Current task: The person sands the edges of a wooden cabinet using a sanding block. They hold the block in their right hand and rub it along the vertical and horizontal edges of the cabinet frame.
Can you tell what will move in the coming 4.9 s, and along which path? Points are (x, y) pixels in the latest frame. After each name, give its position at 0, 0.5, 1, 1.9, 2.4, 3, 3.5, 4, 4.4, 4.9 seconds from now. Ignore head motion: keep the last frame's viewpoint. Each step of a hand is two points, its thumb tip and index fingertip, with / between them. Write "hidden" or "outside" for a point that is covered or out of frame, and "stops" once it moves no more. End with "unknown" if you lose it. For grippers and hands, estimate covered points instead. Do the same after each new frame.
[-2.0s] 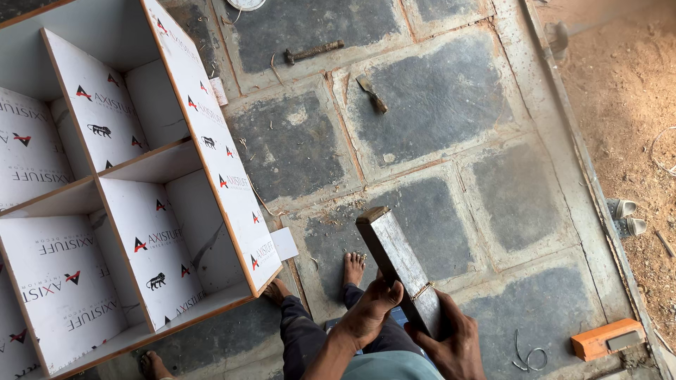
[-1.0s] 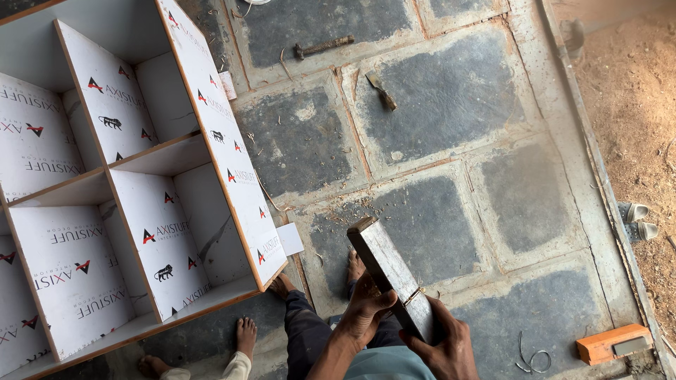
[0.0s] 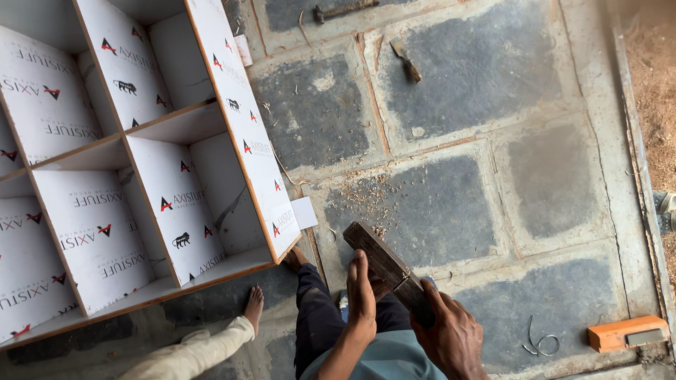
long dark wooden hand plane (sanding block): (391, 274) (378, 302) (327, 263) (323, 242) (308, 248) (272, 167) (274, 162) (279, 185) (278, 215) (272, 201)
left hand: (363, 258)/(364, 255) (377, 293)/(379, 273) (312, 241)/(319, 240) (301, 227)/(303, 221) (258, 236)/(257, 240) (259, 238)/(260, 241) (257, 233)/(260, 238) stops
right hand: (415, 317)/(427, 279) (394, 319)/(405, 289) (359, 280)/(358, 266) (341, 271)/(353, 254) (306, 250)/(319, 235) (270, 169)/(284, 154) (268, 165)/(284, 150) (272, 179)/(288, 167) (270, 205)/(289, 193) (264, 191)/(284, 180)

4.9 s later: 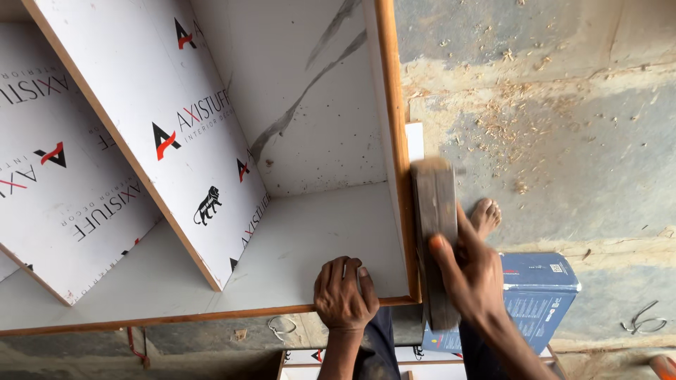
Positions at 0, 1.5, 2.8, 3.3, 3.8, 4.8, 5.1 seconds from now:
long dark wooden hand plane (sanding block): (437, 243) (433, 282) (427, 155) (421, 74) (424, 51) (485, 320) (486, 298)
left hand: (359, 267)/(358, 265) (354, 271)/(354, 269) (351, 264)/(352, 264) (352, 259)/(350, 258) (353, 258)/(351, 259) (417, 302)/(379, 276) (513, 351)/(463, 314)
right hand: (426, 222)/(451, 178) (435, 275)/(432, 261) (415, 149)/(424, 158) (417, 60)/(433, 93) (424, 43)/(437, 77) (502, 287)/(473, 301) (493, 300)/(484, 304)

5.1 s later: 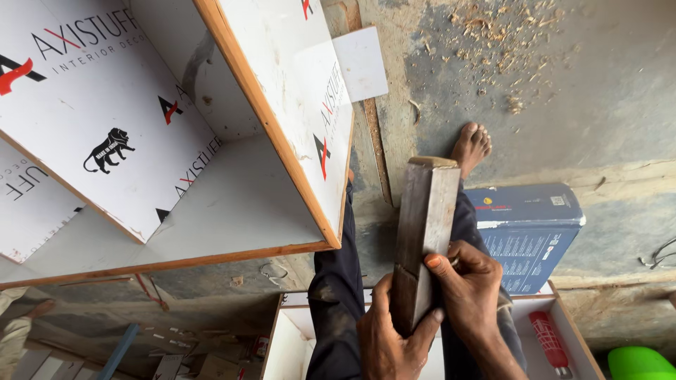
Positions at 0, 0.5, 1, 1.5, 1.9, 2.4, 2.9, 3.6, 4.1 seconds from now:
long dark wooden hand plane (sanding block): (425, 253) (445, 277) (430, 279) (346, 234) (319, 194) (289, 224) outside (422, 171) outside
left hand: (442, 317)/(396, 273) (453, 332)/(431, 288) (422, 337)/(400, 288) (256, 214)/(258, 222) (243, 206)/(238, 206) (237, 201)/(244, 203) (229, 214)/(250, 205) (297, 236)/(321, 151) (226, 234)/(239, 228)
right hand: (431, 256)/(429, 260) (457, 278)/(442, 270) (434, 280)/(436, 241) (342, 235)/(371, 210) (298, 171)/(345, 140) (252, 175)/(312, 127) (242, 99)/(286, 41) (422, 223)/(422, 186) outside

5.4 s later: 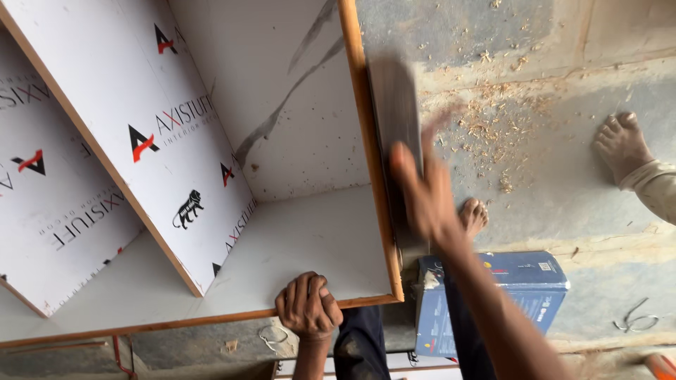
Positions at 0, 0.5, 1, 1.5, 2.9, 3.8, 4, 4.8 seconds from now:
long dark wooden hand plane (sanding block): (399, 153) (388, 57) (472, 308) (465, 287) (401, 108) (389, 31) (413, 159) (466, 316)
left hand: (318, 289)/(323, 284) (323, 288)/(327, 285) (373, 289)/(364, 267) (385, 156)/(379, 112) (141, 156)/(112, 157) (138, 159)/(106, 160) (139, 160)/(107, 161) (401, 256)/(403, 258)
right hand: (398, 151)/(430, 121) (390, 44)/(394, 47) (472, 308)/(465, 298) (464, 287)/(463, 290) (389, 108)/(396, 88) (387, 28)/(393, 19) (408, 176)/(433, 142) (464, 320)/(458, 314)

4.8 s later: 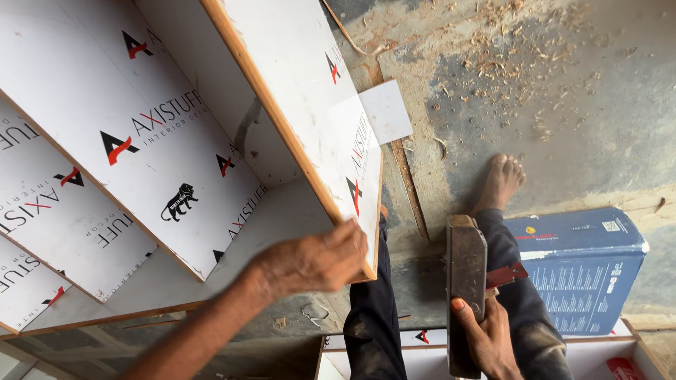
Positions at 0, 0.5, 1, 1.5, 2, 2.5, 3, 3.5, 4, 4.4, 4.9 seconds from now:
long dark wooden hand plane (sanding block): (466, 296) (379, 260) (289, 53) (303, 129) outside (329, 182) outside (350, 205) outside (395, 290) (474, 282)
left hand: (348, 236)/(347, 239) (279, 234)/(271, 219) (325, 261)/(331, 261) (286, 249)/(292, 246) (294, 246)/(308, 254) (292, 236)/(293, 234) (307, 236)/(317, 244) (314, 240)/(320, 247) (321, 239)/(321, 234) (309, 240)/(311, 242) (333, 204)/(338, 183)
right hand: (458, 301)/(461, 293) (379, 287)/(395, 268) (267, 54)/(303, 47) (280, 131)/(311, 114) outside (317, 200)/(344, 188) outside (338, 219)/(356, 205) outside (396, 307)/(407, 297) (463, 302)/(456, 289)

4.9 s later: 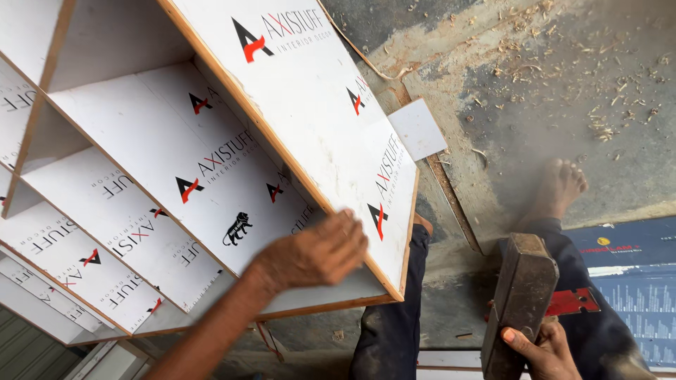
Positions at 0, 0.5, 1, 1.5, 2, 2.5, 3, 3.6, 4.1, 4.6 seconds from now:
long dark wooden hand plane (sanding block): (520, 308) (493, 304) (456, 297) (444, 259) (377, 173) outside outside outside outside outside
left hand: (354, 249)/(357, 230) (342, 252)/(338, 214) (356, 296)/(356, 281) (305, 239)/(295, 223) (202, 48)/(184, 30) (283, 72)/(283, 76) (275, 53)/(268, 60) (281, 61)/(272, 75) (277, 69)/(274, 69) (285, 63)/(277, 80)
right hand: (506, 330)/(501, 313) (484, 331)/(492, 317) (452, 317)/(459, 306) (442, 268)/(452, 241) (372, 182)/(393, 155) outside outside outside outside outside

